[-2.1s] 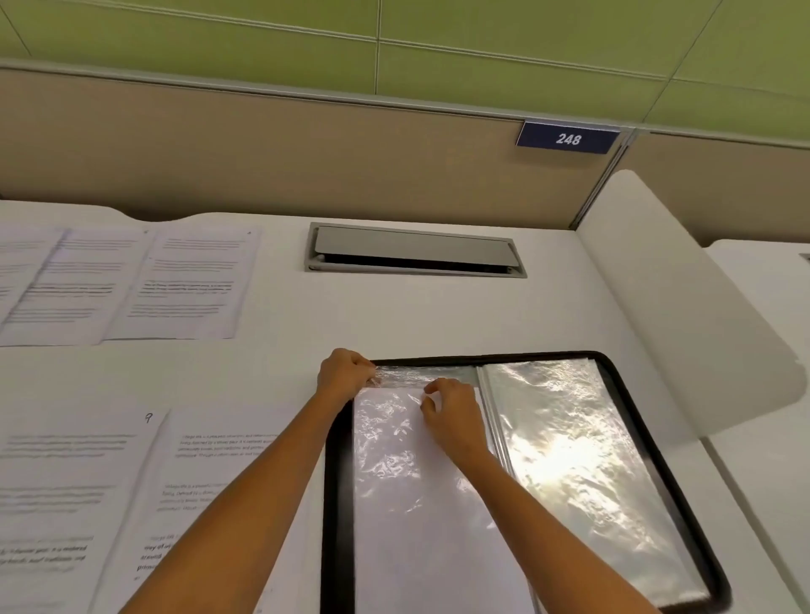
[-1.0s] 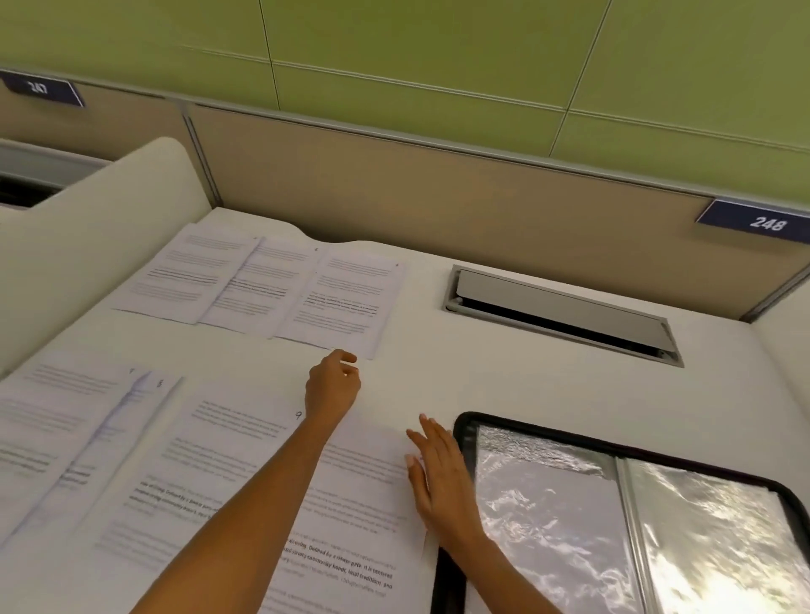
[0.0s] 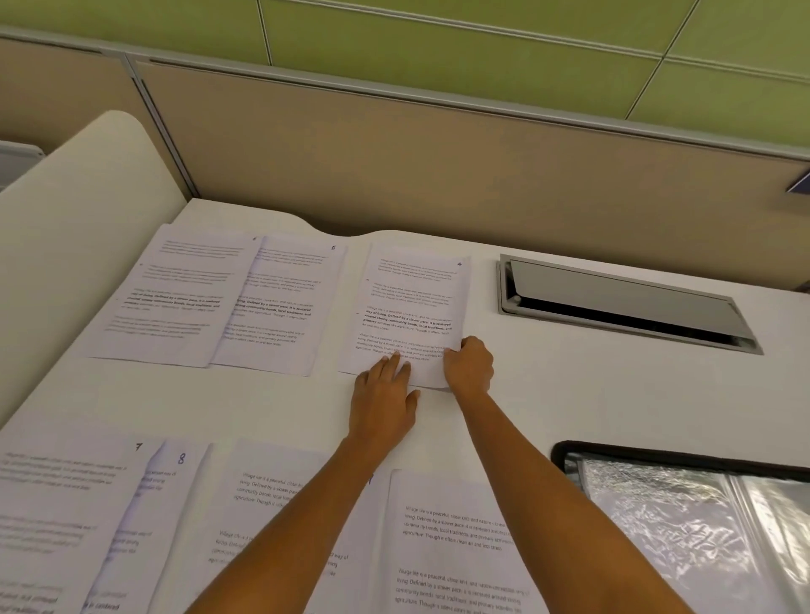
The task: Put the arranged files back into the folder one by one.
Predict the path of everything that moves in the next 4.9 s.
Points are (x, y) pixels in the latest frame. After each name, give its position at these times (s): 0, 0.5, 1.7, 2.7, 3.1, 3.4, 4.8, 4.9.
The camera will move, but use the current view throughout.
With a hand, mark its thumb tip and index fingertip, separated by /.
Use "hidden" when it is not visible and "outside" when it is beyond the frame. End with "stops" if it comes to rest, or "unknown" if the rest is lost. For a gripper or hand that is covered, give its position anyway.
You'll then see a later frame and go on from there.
printed sheet numbered 4: (409, 317) (436, 309) outside outside outside outside (770, 389) (771, 390)
clear plastic folder sleeve: (778, 544) (778, 544) (778, 544) outside (799, 606) outside outside outside
left hand: (416, 384)/(404, 354) (409, 362)/(388, 338) (792, 475)/(773, 452) (784, 493)/(769, 470) (775, 483)/(773, 482) (792, 494)/(796, 492) outside outside
right hand: (451, 350)/(457, 352) (486, 359)/(486, 356) outside outside outside outside outside outside

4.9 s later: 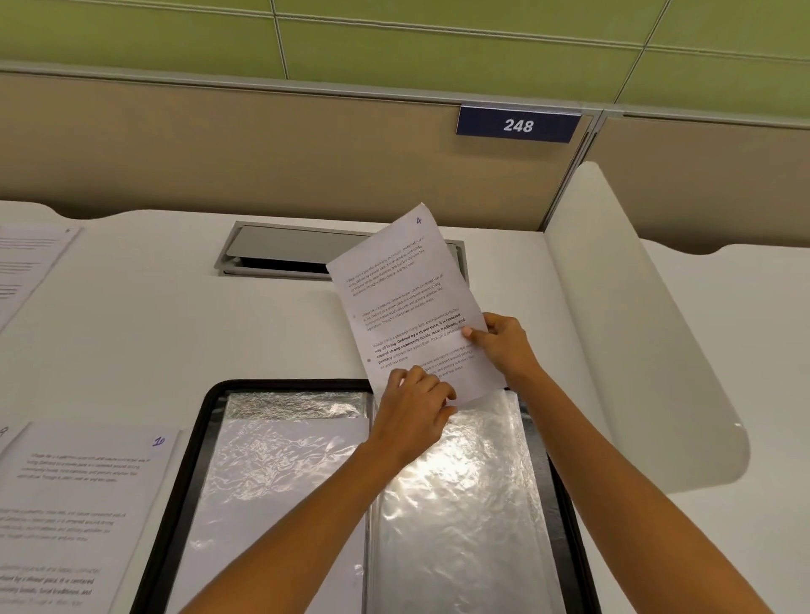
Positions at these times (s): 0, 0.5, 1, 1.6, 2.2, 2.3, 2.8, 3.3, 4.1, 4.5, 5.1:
printed sheet numbered 4: (416, 311) (410, 329) (421, 345) (413, 331) (423, 349) (425, 350) (437, 350) (434, 355) (423, 349) (423, 362) (430, 358)
left hand: (454, 410)/(449, 400) (482, 404)/(487, 400) (481, 401)/(480, 399) (482, 384)/(478, 383) (479, 389)/(482, 389) (481, 386)/(483, 387) (429, 335)/(417, 323) (386, 342)/(385, 335) (374, 346)/(374, 336) (380, 350)/(377, 341) (391, 355)/(381, 339)
right hand: (465, 327)/(463, 324) (453, 341)/(450, 338) (465, 363)/(466, 366) (471, 374)/(470, 370) (473, 349)/(477, 363) (480, 355)/(483, 362) (494, 371)/(489, 370) (484, 353)/(485, 353) (494, 412)/(506, 418) (487, 423)/(509, 431) (498, 371)/(501, 385)

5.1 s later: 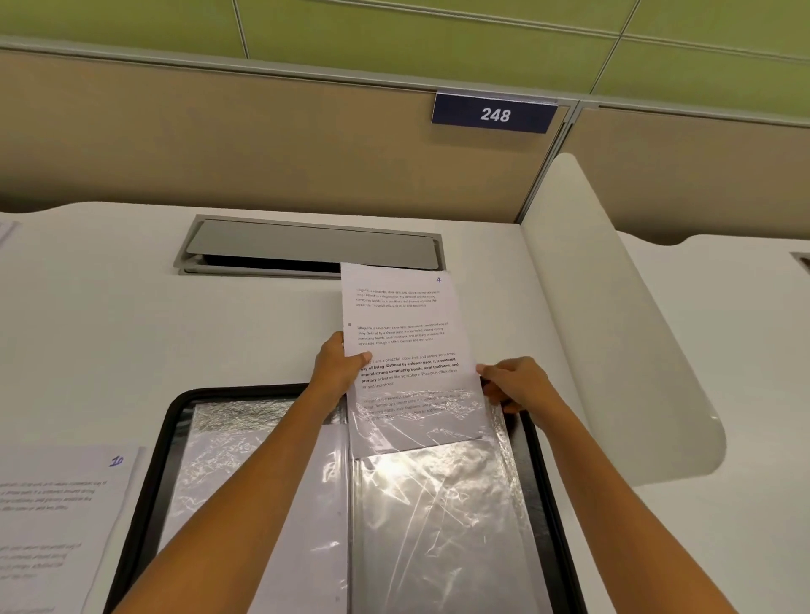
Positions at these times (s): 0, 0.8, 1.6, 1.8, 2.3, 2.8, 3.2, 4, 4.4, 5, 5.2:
printed sheet numbered 4: (410, 358) (410, 360) (417, 368) (416, 371) (416, 376) (426, 413) (429, 442) (436, 495) (439, 504) (441, 520) (440, 527)
left hand: (370, 355)/(358, 339) (477, 396)/(470, 392) (468, 379)/(468, 359) (467, 372)/(461, 353) (355, 332)/(336, 323) (363, 377)/(361, 368) (375, 352)/(365, 312) (419, 395)/(410, 387) (415, 396)/(412, 392) (431, 407)/(431, 407) (428, 409)/(431, 413)
right hand: (480, 369)/(483, 383) (475, 379)/(474, 372) (486, 387)/(488, 387) (471, 371)/(482, 375) (470, 351)/(470, 351) (469, 355)/(472, 358) (474, 382)/(475, 377) (471, 388)/(464, 388) (454, 393)/(449, 388) (469, 396)/(464, 402) (468, 397)/(464, 399)

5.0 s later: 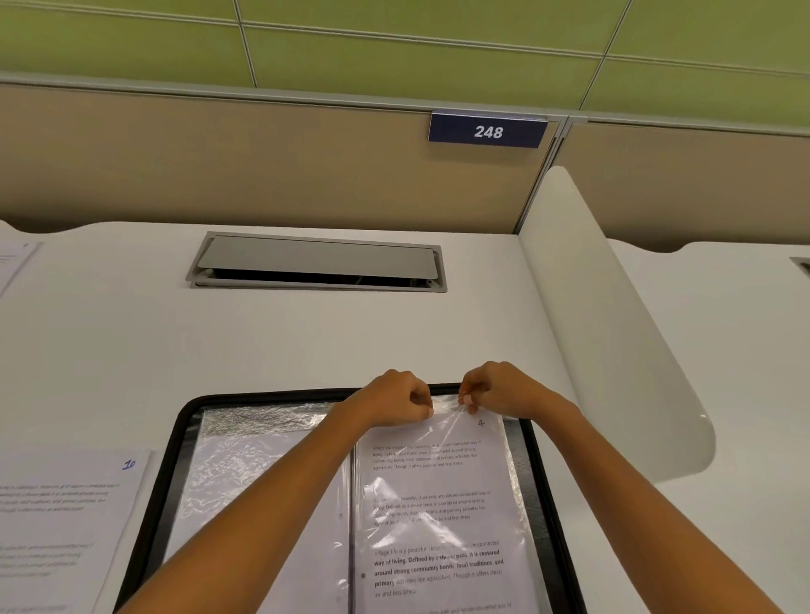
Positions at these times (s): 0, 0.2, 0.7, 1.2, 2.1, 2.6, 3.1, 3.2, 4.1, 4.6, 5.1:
printed sheet numbered 4: (440, 522) (440, 529) (440, 530) (443, 542) (238, 584) (239, 590) (176, 465) stops
printed sheet numbered 5: (10, 260) (10, 260) (10, 260) (10, 260) (10, 260) (10, 260) (10, 260) (10, 260) (68, 306) (116, 314) (171, 323)
clear plastic folder sleeve: (442, 509) (441, 509) (443, 512) (445, 531) (236, 572) (241, 575) (185, 450) stops
left hand: (430, 411)/(431, 411) (427, 412)/(430, 417) (424, 404)/(428, 403) (455, 378)/(430, 392) (212, 395)/(216, 403) (184, 427)/(190, 406) (123, 431)/(124, 413) (57, 431)/(60, 414) outside outside outside
right hand: (467, 400)/(463, 405) (466, 401)/(463, 403) (480, 404)/(479, 388) (480, 419)/(485, 430) (312, 433)/(305, 423) (286, 498)/(287, 452) (182, 528)/(231, 452) (135, 521)/(202, 448) outside outside/(37, 340) (38, 352)/(80, 348)

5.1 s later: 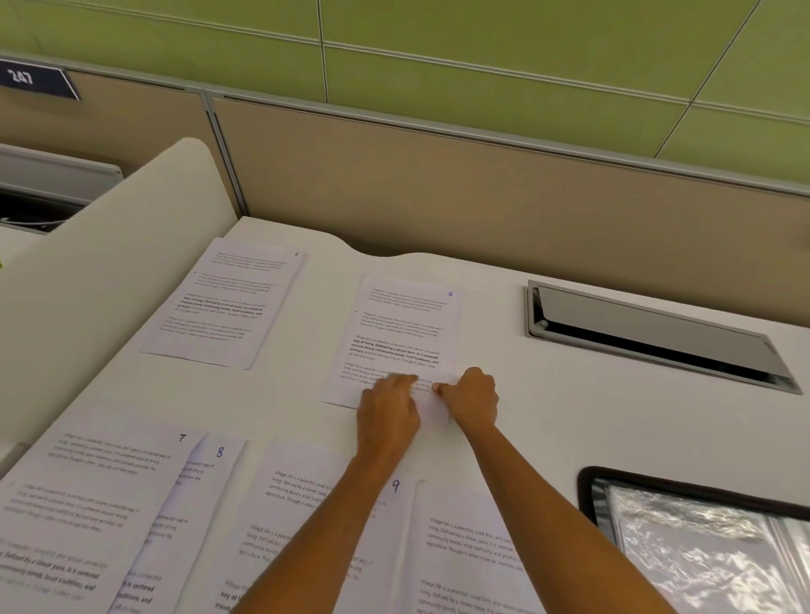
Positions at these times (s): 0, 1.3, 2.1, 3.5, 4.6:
printed sheet numbered 5: (397, 344) (444, 350) (671, 443) outside outside
left hand: (407, 395)/(411, 373) (403, 373)/(389, 369) (628, 457)/(614, 438) outside outside
right hand: (435, 384)/(461, 386) (496, 409)/(495, 401) (740, 491)/(724, 474) outside outside

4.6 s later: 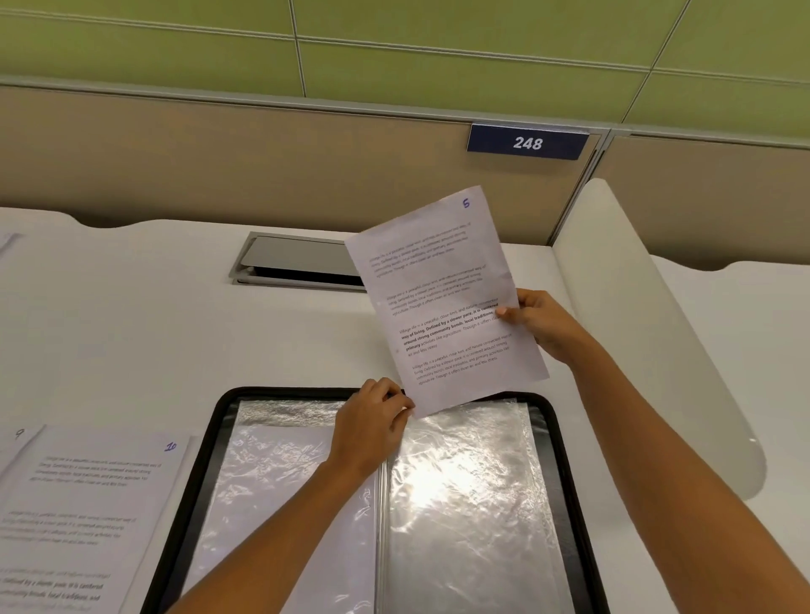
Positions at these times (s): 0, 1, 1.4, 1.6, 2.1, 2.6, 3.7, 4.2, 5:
printed sheet numbered 5: (445, 304) (436, 353) (432, 346) (432, 349) (436, 359) (441, 365) (452, 376) (450, 389) (445, 396)
left hand: (410, 414)/(411, 408) (477, 408)/(481, 409) (508, 411)/(509, 409) (511, 406)/(513, 406) (507, 397)/(507, 397) (507, 399)/(510, 399) (405, 336)/(379, 319) (399, 349)/(397, 345) (393, 358)/(384, 345)
right hand: (496, 310)/(486, 303) (494, 379)/(488, 376) (491, 380)/(492, 378) (490, 382)/(491, 379) (511, 401)/(521, 389) (519, 402)/(522, 394) (507, 397)/(500, 390) (494, 354)/(492, 358) (497, 386)/(496, 380)

